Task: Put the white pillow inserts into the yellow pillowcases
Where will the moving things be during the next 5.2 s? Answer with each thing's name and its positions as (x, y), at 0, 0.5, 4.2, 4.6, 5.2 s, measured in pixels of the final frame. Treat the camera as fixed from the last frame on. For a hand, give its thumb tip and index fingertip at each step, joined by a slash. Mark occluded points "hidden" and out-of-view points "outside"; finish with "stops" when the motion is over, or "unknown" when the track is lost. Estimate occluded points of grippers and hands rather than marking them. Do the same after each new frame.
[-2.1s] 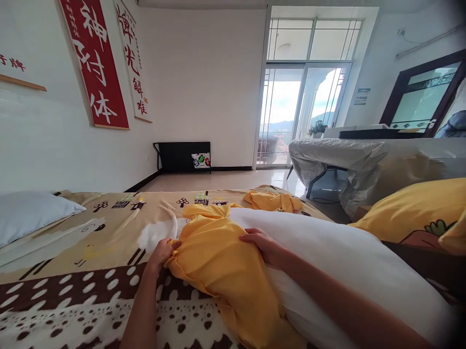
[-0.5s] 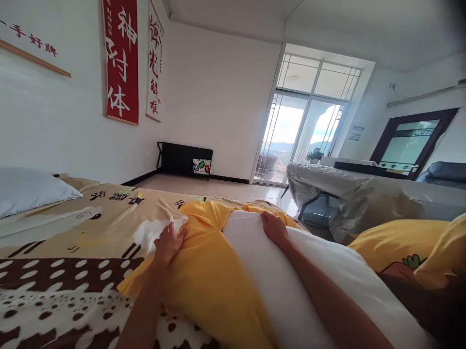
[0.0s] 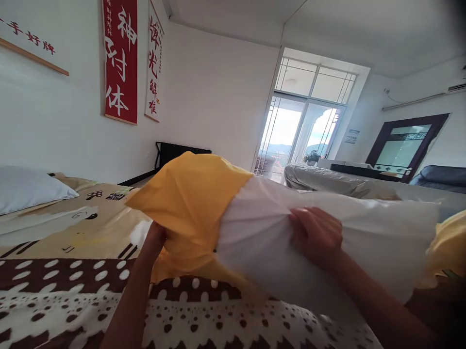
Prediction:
white pillow insert: (317, 242) (317, 274) (384, 266) (382, 273) (341, 267)
yellow pillowcase: (191, 208) (183, 228) (230, 260) (211, 275) (200, 272)
left hand: (170, 219)/(172, 212) (153, 220)/(145, 199) (132, 253)/(145, 263) (162, 230)/(163, 216) (171, 236)/(167, 225)
right hand: (287, 217)/(284, 222) (247, 192)/(245, 190) (184, 283)/(159, 287) (232, 204)/(228, 214) (234, 192)/(231, 200)

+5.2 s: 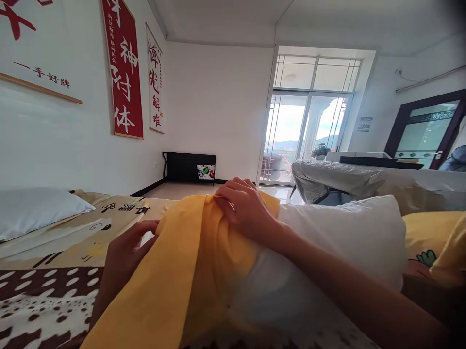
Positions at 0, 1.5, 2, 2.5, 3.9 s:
white pillow insert: (320, 262) (320, 249) (331, 253) (350, 258) (341, 255)
yellow pillowcase: (189, 271) (180, 268) (179, 275) (185, 278) (204, 251)
right hand: (219, 196)/(217, 204) (184, 238)/(178, 244) (201, 237)/(201, 252) (208, 255)/(207, 260) (169, 282)/(183, 297)

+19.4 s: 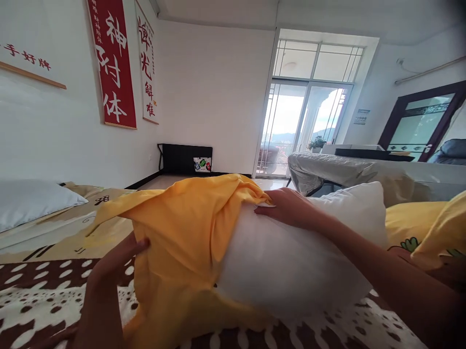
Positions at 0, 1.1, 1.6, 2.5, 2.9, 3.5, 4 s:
white pillow insert: (299, 257) (297, 248) (288, 275) (290, 277) (288, 273) (303, 252) (280, 226)
yellow pillowcase: (186, 247) (184, 207) (194, 201) (199, 209) (195, 214) (195, 205) (172, 198)
right hand: (256, 209)/(259, 205) (235, 202)/(236, 205) (222, 223)/(223, 224) (235, 200)/(234, 198) (242, 241)/(233, 221) (285, 232)/(260, 211) (247, 195)/(227, 184)

